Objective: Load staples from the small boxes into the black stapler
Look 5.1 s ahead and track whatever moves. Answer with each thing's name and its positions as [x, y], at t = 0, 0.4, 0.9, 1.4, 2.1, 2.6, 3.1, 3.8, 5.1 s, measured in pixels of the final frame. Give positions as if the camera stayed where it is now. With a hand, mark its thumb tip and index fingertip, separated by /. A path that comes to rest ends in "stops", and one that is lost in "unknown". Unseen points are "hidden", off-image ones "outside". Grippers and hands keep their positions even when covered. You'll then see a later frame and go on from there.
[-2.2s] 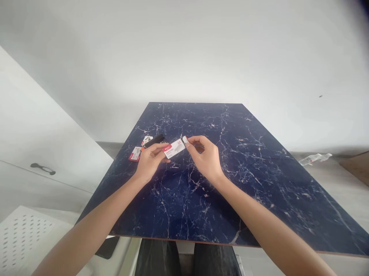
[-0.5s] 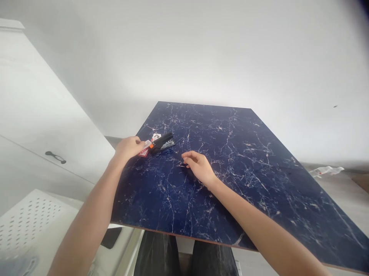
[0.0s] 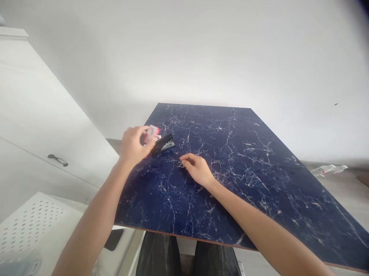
black stapler with orange tab: [163, 144] [164, 143] [182, 157] [202, 160] [209, 163] stops
red and white staple box: [152, 134] [183, 175] [183, 175] [183, 175] [189, 180] [203, 158] [202, 160] [196, 154] [202, 156]
small white box with picture: [158, 138] [155, 138] [181, 149] [199, 153] [202, 153] stops
left hand: [154, 139]/[152, 130] [161, 144]/[158, 133] [181, 163]/[185, 154] [195, 167]/[196, 147] [179, 185]/[177, 180] [196, 166]/[194, 154] [193, 159]/[192, 155] [191, 156]/[190, 149] [193, 157]/[193, 153]
right hand: [184, 161]/[179, 161] [185, 161]/[180, 161] [199, 153]/[194, 150] [210, 166]/[211, 166] [225, 158]/[223, 159] [211, 162]/[207, 154] [211, 162]/[208, 154] [214, 161]/[209, 161] [235, 147]/[231, 145]

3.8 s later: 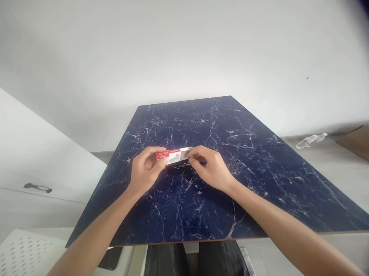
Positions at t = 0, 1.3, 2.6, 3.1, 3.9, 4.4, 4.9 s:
black stapler with orange tab: [179, 163] [179, 163] [179, 163] [179, 163] [184, 160] [180, 161] [190, 158]
red and white staple box: [170, 156] [177, 157] [183, 182] [183, 182] [183, 182] [183, 182] [185, 190]
strip of metal staples: hidden [205, 138] [204, 150] hidden hidden hidden hidden
left hand: [166, 159]/[166, 151] [168, 159]/[169, 155] [180, 170]/[183, 167] [185, 169]/[185, 168] [170, 162]/[172, 157] [171, 170]/[173, 158] [189, 198]/[194, 183]
right hand: [192, 159]/[187, 160] [208, 140]/[206, 139] [205, 149]/[205, 147] [185, 171]/[180, 176] [202, 161]/[202, 161] [201, 172]/[198, 167] [204, 150]/[203, 149]

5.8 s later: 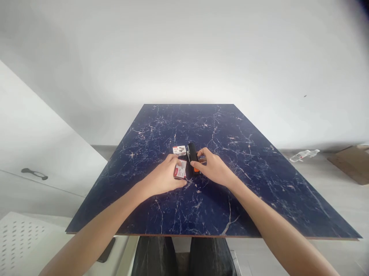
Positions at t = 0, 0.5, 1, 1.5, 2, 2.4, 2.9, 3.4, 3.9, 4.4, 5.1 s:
black stapler with orange tab: [193, 158] [193, 160] [192, 160] [192, 161] [191, 161] [192, 159] [250, 133] [263, 134] stops
red and white staple box: [180, 169] [183, 166] [183, 166] [183, 171] [181, 171] [182, 168] [245, 136] [260, 135] [253, 133] stops
red and white staple box: [179, 176] [183, 175] [183, 175] hidden hidden hidden hidden [261, 141] [253, 140] stops
small white box with picture: [179, 150] [180, 150] [182, 151] [182, 154] [181, 154] [183, 154] [243, 128] [254, 128] [247, 128] stops
left hand: [188, 180]/[184, 167] [177, 152]/[181, 150] [182, 172]/[185, 146] [181, 187]/[187, 161] [182, 186]/[185, 164] [183, 183]/[182, 165] [240, 150]/[239, 135] [252, 143]/[246, 133] [188, 185]/[197, 170] stops
right hand: [194, 161]/[199, 159] [192, 166]/[198, 164] [192, 166]/[198, 164] [193, 163]/[197, 162] [193, 163]/[197, 163] [189, 170]/[197, 161] [247, 137]/[252, 130] [267, 128]/[269, 128] [184, 192]/[175, 163] unknown

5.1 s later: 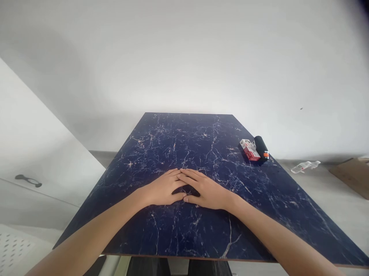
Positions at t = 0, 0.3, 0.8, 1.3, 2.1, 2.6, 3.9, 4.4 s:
black stapler with orange tab: [262, 148] [262, 148] [262, 148] [255, 144] [149, 151] [156, 151] stops
red and white staple box: [251, 153] [251, 153] [251, 153] [251, 153] [122, 158] [122, 154] [122, 156] [124, 158]
left hand: [186, 195]/[195, 181] [186, 196]/[195, 181] [186, 194]/[194, 180] [163, 162]/[165, 156] [149, 159]/[153, 154] [146, 155]/[147, 150] [147, 156]/[146, 152] [140, 151]/[139, 144]

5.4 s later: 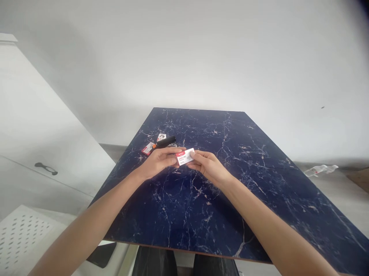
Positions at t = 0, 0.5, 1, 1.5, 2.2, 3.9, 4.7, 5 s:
red and white staple box: [185, 157] [182, 152] [184, 153] [188, 156] [186, 153] [136, 138] [144, 147] [144, 147]
left hand: [178, 159]/[183, 152] [176, 152]/[175, 152] [178, 153]/[177, 153] [182, 159]/[180, 158] [177, 153]/[179, 150] [137, 135]/[138, 136] [199, 197]/[206, 182] [196, 196]/[205, 183]
right hand: [191, 153]/[184, 154] [198, 148]/[195, 146] [200, 150]/[198, 149] [198, 152]/[201, 151] [196, 149]/[196, 152] [180, 168]/[176, 162] [195, 184]/[187, 166] [196, 187]/[190, 168]

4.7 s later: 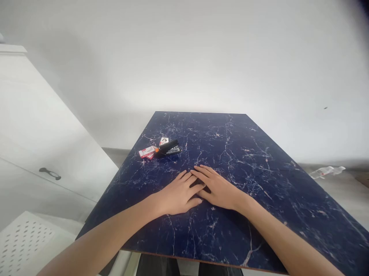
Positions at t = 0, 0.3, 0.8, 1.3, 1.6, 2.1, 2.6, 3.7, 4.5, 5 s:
black stapler with orange tab: [168, 148] [168, 148] [168, 148] [168, 148] [168, 148] [169, 147] [206, 173] [203, 170] stops
red and white staple box: [147, 152] [147, 152] [147, 152] [150, 150] [160, 151] [171, 158] [171, 158] [196, 189] [201, 177] [202, 177]
small white box with picture: [164, 141] [164, 141] [164, 141] [164, 141] [164, 141] [167, 140] [205, 164] [202, 164] stops
left hand: [203, 202]/[210, 186] [200, 200]/[209, 187] [172, 159]/[178, 157] [151, 152]/[153, 145] [165, 153]/[165, 145] [169, 154]/[166, 141] [201, 182]/[205, 167] [190, 195]/[189, 199] [193, 178]/[196, 170] [194, 178]/[194, 172]
right hand: [199, 188]/[190, 170] [200, 192]/[193, 171] [198, 193]/[193, 176] [199, 193]/[193, 176] [198, 193]/[193, 176] [198, 193]/[193, 176] [211, 179]/[210, 171] [206, 194]/[201, 189] [212, 185]/[209, 177] [209, 187]/[207, 178]

